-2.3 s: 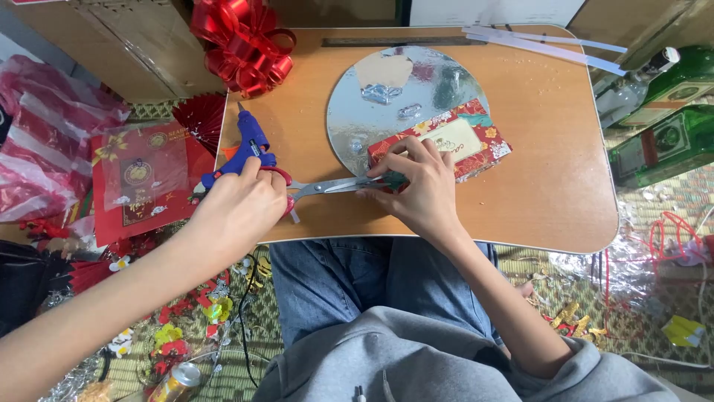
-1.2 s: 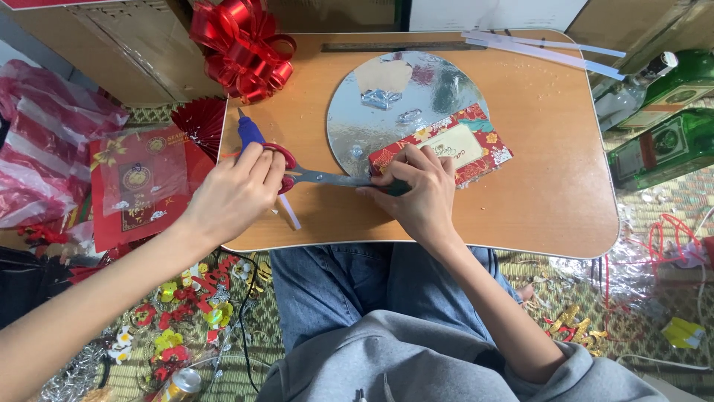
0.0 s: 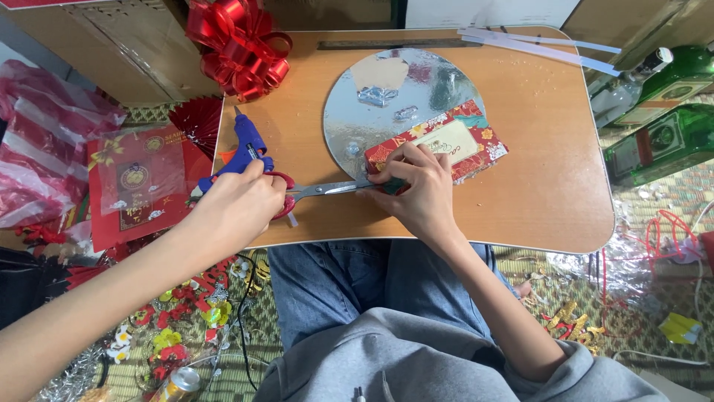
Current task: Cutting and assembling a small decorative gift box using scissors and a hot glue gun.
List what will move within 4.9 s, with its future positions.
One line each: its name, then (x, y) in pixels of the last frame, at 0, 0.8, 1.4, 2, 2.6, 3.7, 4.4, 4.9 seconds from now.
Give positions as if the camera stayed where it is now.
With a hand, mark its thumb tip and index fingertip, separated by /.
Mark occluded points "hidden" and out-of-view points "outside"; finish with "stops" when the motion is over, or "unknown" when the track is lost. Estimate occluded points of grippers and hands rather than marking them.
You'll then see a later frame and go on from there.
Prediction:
red-handled scissors: (318, 190) (320, 196) (344, 234) (341, 203) (321, 199) (331, 194) (334, 188) (335, 185)
red floral gift box: (438, 150) (438, 151) (436, 154) (434, 156) (435, 160) stops
left hand: (267, 202)/(266, 196) (275, 199)/(281, 190) (327, 272)/(319, 266) (343, 244)/(336, 244) (291, 224)/(282, 210) (304, 223)/(296, 202) (310, 215)/(297, 189) (311, 214)/(298, 189)
right hand: (367, 191)/(372, 183) (363, 194)/(376, 185) (405, 222)/(388, 133) (386, 192)/(413, 110) (392, 213)/(388, 121) (390, 214)/(390, 121) (422, 145)/(419, 146) (415, 160)/(416, 156)

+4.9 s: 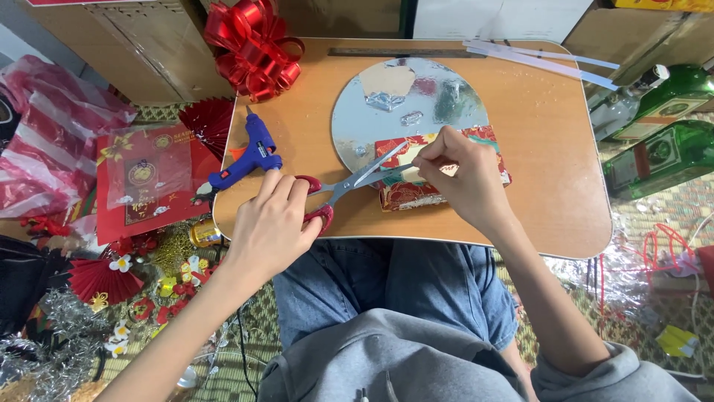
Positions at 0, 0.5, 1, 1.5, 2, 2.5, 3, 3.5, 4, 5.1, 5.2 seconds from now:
red-handled scissors: (343, 186) (319, 175) (356, 190) (363, 185) (359, 181) (362, 178) (358, 176) (348, 181) (353, 175) (358, 183) (359, 183)
red floral gift box: (442, 168) (440, 168) (440, 168) (443, 171) (443, 172) (442, 171) (443, 170) (441, 170) (436, 175) (427, 182) (426, 182)
left hand: (318, 215)/(306, 190) (302, 205)/(290, 192) (332, 216)/(320, 199) (328, 206)/(318, 196) (321, 194)/(317, 187) (314, 187)/(320, 172) (323, 194)/(320, 177) (320, 202)/(314, 185) (318, 195)/(312, 172) (325, 198)/(314, 184) (327, 202)/(315, 187)
right hand: (422, 164)/(424, 160) (618, 144)/(639, 118) (469, 140)/(461, 140) (417, 175)/(416, 159) (412, 172)/(416, 165) (410, 170)/(417, 165) (409, 171)/(419, 148) (424, 161)/(431, 156) (423, 159)/(429, 160) (414, 168)/(422, 165) (417, 169)/(420, 165)

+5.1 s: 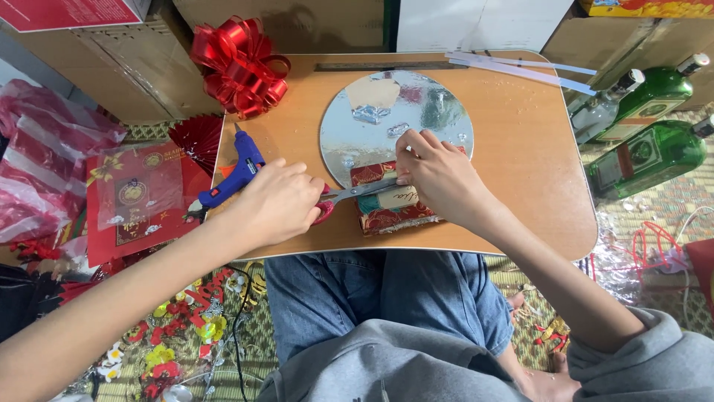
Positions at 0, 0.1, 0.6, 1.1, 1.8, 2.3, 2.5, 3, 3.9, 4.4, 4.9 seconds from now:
red-handled scissors: (348, 193) (349, 193) (349, 194) (343, 196) (340, 194) (337, 193) (328, 175) (330, 221) (342, 178) (356, 176) (344, 167)
red floral gift box: (415, 190) (415, 189) (414, 188) (419, 191) (419, 191) (420, 191) (419, 191) (430, 173) stops
left hand: (316, 209)/(306, 195) (318, 212)/(306, 199) (321, 213)/(309, 194) (308, 211)/(297, 195) (300, 208)/(292, 201) (305, 212)/(295, 195) (299, 195)/(286, 182) (300, 235)/(289, 217) (314, 199)/(302, 177) (326, 188)/(320, 175) (317, 186)/(307, 181)
right hand: (402, 177)/(410, 173) (405, 177)/(408, 173) (406, 176)/(410, 173) (489, 144)/(496, 127) (478, 170)/(471, 160) (427, 181)/(429, 178) (425, 176)/(431, 173) (428, 155)/(432, 152) (422, 159)/(433, 152) (425, 158)/(431, 154) (438, 149)/(436, 145)

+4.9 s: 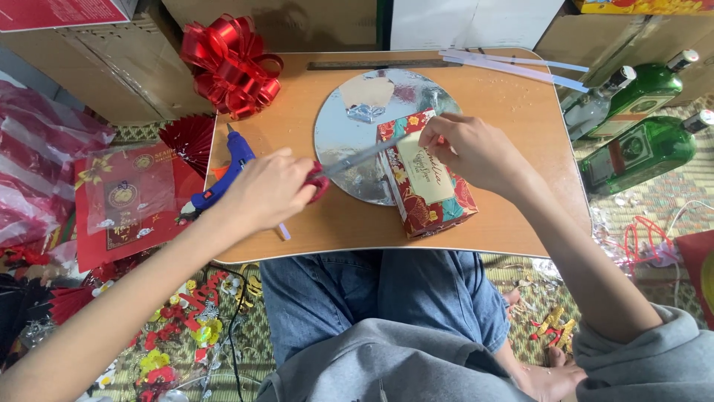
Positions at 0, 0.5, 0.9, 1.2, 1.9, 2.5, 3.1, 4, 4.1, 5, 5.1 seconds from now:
red-handled scissors: (340, 166) (319, 175) (326, 180) (323, 180) (319, 185) (323, 185) (320, 188) stops
red floral gift box: (425, 173) (427, 174) (427, 175) (428, 177) (428, 177) (420, 177) (432, 172) (437, 165) stops
left hand: (313, 186)/(302, 181) (289, 200)/(277, 191) (292, 203)/(281, 189) (288, 204)/(277, 189) (287, 208)/(275, 192) (292, 207)/(280, 191) (290, 210)/(280, 191) stops
right hand: (434, 148)/(432, 144) (402, 157)/(408, 154) (409, 151)/(405, 150) (399, 159)/(407, 155) (402, 156)/(409, 152) (399, 180)/(404, 160) (405, 181)/(404, 163) (408, 178)/(419, 158) stops

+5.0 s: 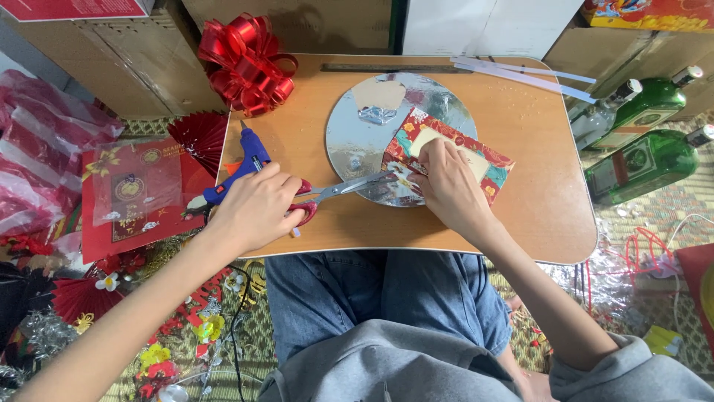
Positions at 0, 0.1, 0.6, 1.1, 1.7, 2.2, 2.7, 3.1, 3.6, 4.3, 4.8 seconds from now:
red-handled scissors: (331, 191) (330, 191) (327, 191) (324, 191) (327, 192) (329, 191) (320, 168) (343, 159) (349, 162) (346, 157) (346, 157)
red floral gift box: (447, 164) (448, 163) (448, 165) (446, 163) (446, 164) (445, 163) (445, 163) (446, 161) (471, 146) (459, 146) (431, 154)
left hand: (302, 212)/(293, 191) (301, 213)/(292, 189) (297, 212)/(287, 193) (293, 212)/(283, 196) (296, 212)/(287, 196) (296, 213)/(288, 195) (300, 191)/(286, 183) (332, 185)/(309, 173) (331, 185)/(312, 165) (455, 206)/(420, 147) (406, 191)/(386, 147)
right hand: (411, 175)/(423, 158) (413, 177)/(427, 159) (420, 180)/(430, 161) (425, 176)/(434, 162) (428, 179)/(427, 171) (451, 161)/(456, 157) (453, 171)/(456, 161) (416, 170)/(420, 171) (495, 114)/(495, 104) (492, 130)/(485, 120) (451, 163)/(449, 162)

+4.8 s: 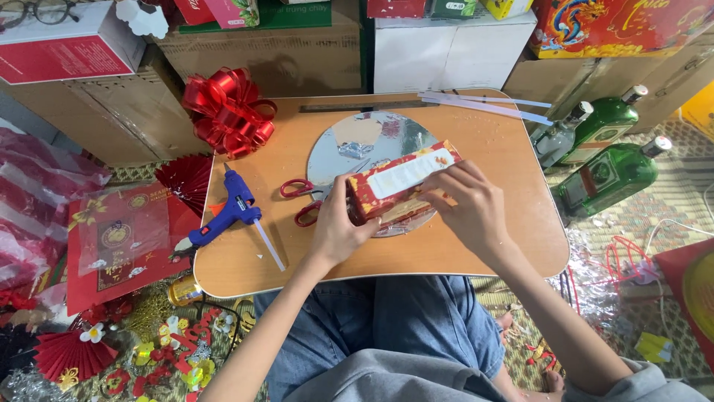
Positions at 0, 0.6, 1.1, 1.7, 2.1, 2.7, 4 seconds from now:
red floral gift box: (405, 183) (405, 189) (403, 187) (397, 183) (399, 185) (396, 183) (353, 148)
left hand: (385, 219)/(364, 179) (381, 221)/(360, 181) (380, 218)/(358, 184) (383, 221)/(357, 190) (386, 224)/(356, 191) (384, 225)/(354, 191) (358, 198)/(319, 178)
right hand: (424, 190)/(422, 190) (415, 201)/(426, 184) (413, 198)/(431, 181) (414, 186)/(431, 168) (416, 195)/(426, 172) (414, 187)/(426, 172) (533, 169)/(521, 162)

